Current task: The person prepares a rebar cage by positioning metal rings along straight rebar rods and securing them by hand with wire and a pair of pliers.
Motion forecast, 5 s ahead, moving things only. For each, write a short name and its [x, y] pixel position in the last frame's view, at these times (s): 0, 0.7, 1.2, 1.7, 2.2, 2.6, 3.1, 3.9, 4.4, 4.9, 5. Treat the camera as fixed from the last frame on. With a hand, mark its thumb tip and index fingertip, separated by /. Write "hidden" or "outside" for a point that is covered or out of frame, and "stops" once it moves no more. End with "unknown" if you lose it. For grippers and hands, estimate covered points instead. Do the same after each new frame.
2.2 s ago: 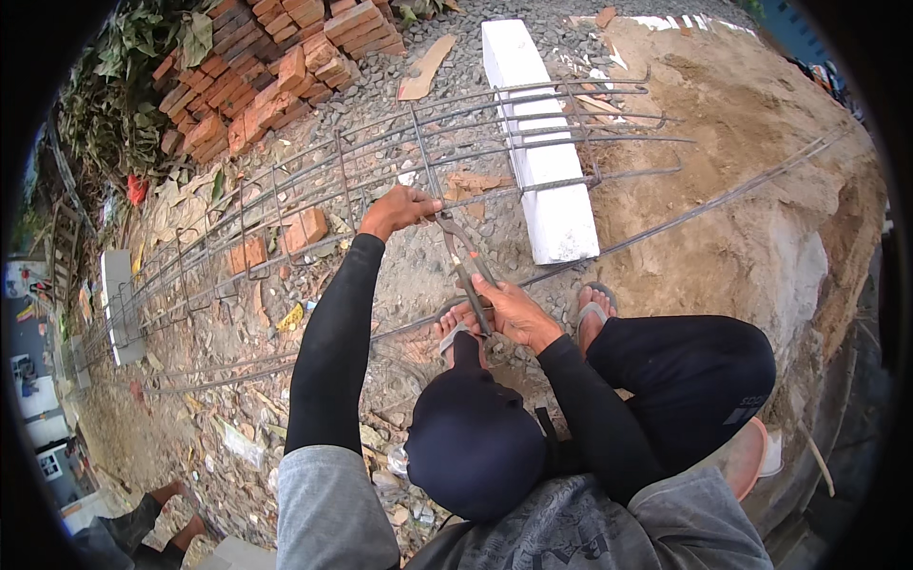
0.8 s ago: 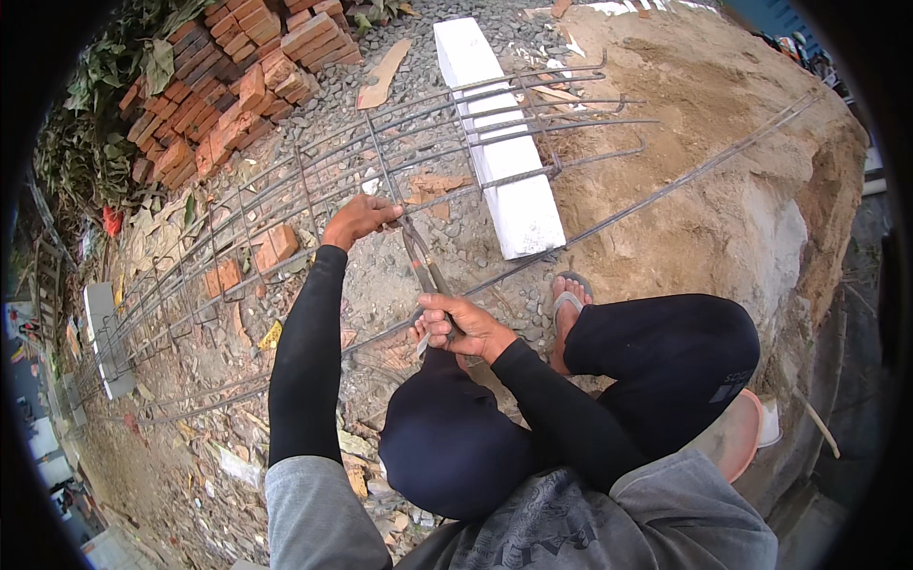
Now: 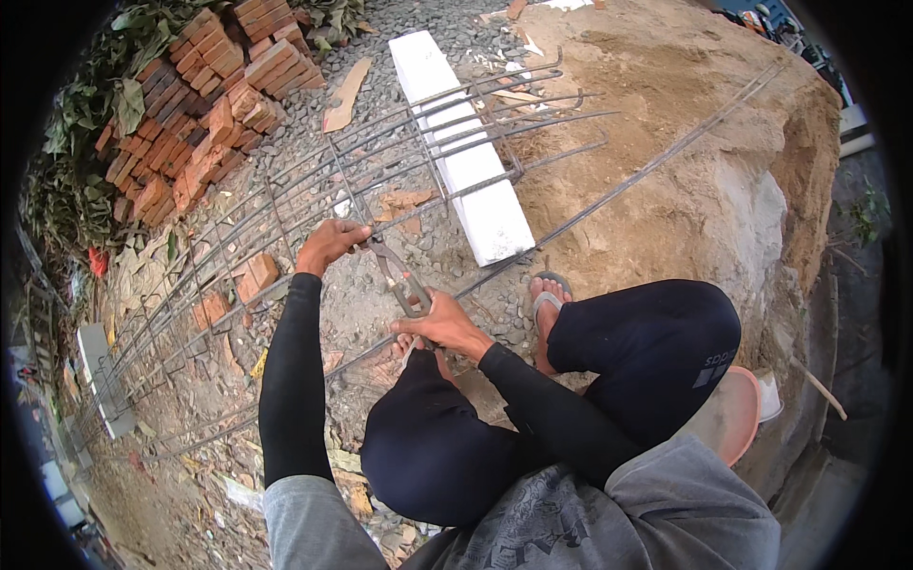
long-handled steel pliers: [398, 278] [412, 264] [407, 300] [499, 205] [508, 200] stops
thin tie wire: hidden hidden hidden [370, 305] [411, 315] [413, 325] [417, 337] [339, 254] [327, 237] stops
left hand: [373, 226]/[366, 240] [376, 226]/[369, 235] [385, 287]/[382, 279] [377, 311]/[380, 307] [398, 310]/[405, 313] [392, 320]/[408, 332] [410, 340]/[411, 343] [318, 273]/[306, 262] [333, 262]/[329, 253] stops
right hand: [406, 316]/[415, 309] [415, 304]/[415, 314] [419, 333]/[411, 313] [492, 240]/[515, 205] [414, 314]/[422, 320] [428, 327]/[429, 325] [430, 329]/[425, 322] [379, 240]/[371, 235] [334, 222]/[340, 225] [325, 238]/[330, 230] [323, 243]/[333, 235]

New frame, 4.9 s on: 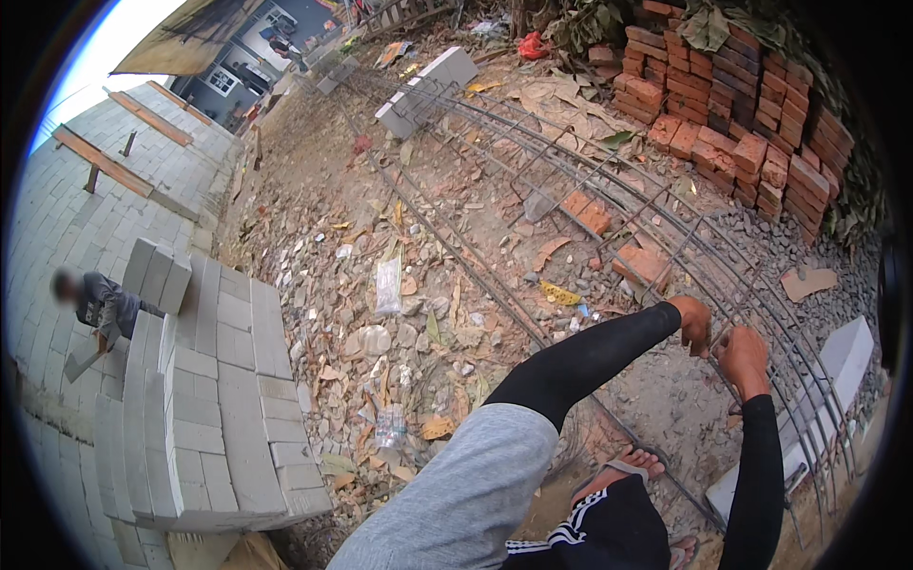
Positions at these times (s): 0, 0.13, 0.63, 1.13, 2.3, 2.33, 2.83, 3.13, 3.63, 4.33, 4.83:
thin tie wire: [716, 342] [716, 349] [707, 352] [701, 347] [682, 360] [681, 360] [677, 348] [681, 351] [683, 363] [690, 348] [688, 351]
left hand: [699, 360]/[699, 351] [699, 363]/[697, 354] [700, 353]/[690, 346] [695, 351]/[686, 343] [692, 350]/[687, 340] [692, 350]/[687, 339] [691, 352]/[686, 341] [694, 348]/[689, 336] [693, 354]/[688, 341] [687, 344]/[690, 338] [696, 352]/[687, 339]
right hand: [721, 349]/[728, 351] [720, 351]/[725, 357] [720, 347]/[711, 356] [710, 345]/[702, 353] [675, 377]/[670, 369] [671, 376]/[669, 367] [681, 333]/[669, 328] [682, 331]/[675, 324] [674, 377]/[663, 385] [691, 348]/[682, 352] [685, 355]/[677, 354]

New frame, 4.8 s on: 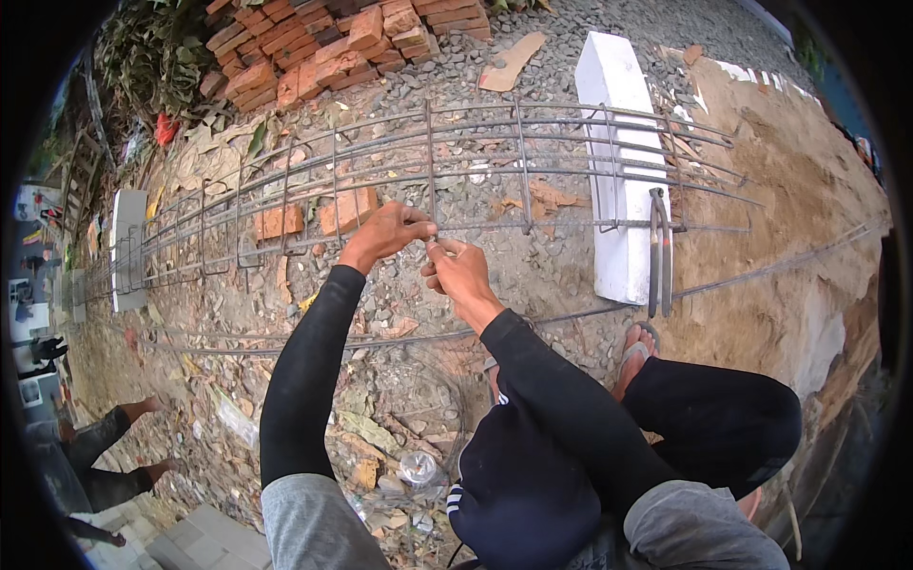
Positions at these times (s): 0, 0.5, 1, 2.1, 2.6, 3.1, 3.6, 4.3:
long-handled steel pliers: [659, 249] [659, 249] [666, 243] [443, 289] [459, 295] [463, 294] [470, 279] [455, 293]
right hand: [430, 243]/[429, 246] [460, 261]/[475, 246] [652, 273]/[675, 257] [437, 320]/[427, 294] [446, 314]/[449, 313] [457, 310]/[454, 304] [463, 309]/[490, 297] [453, 309]/[441, 319]

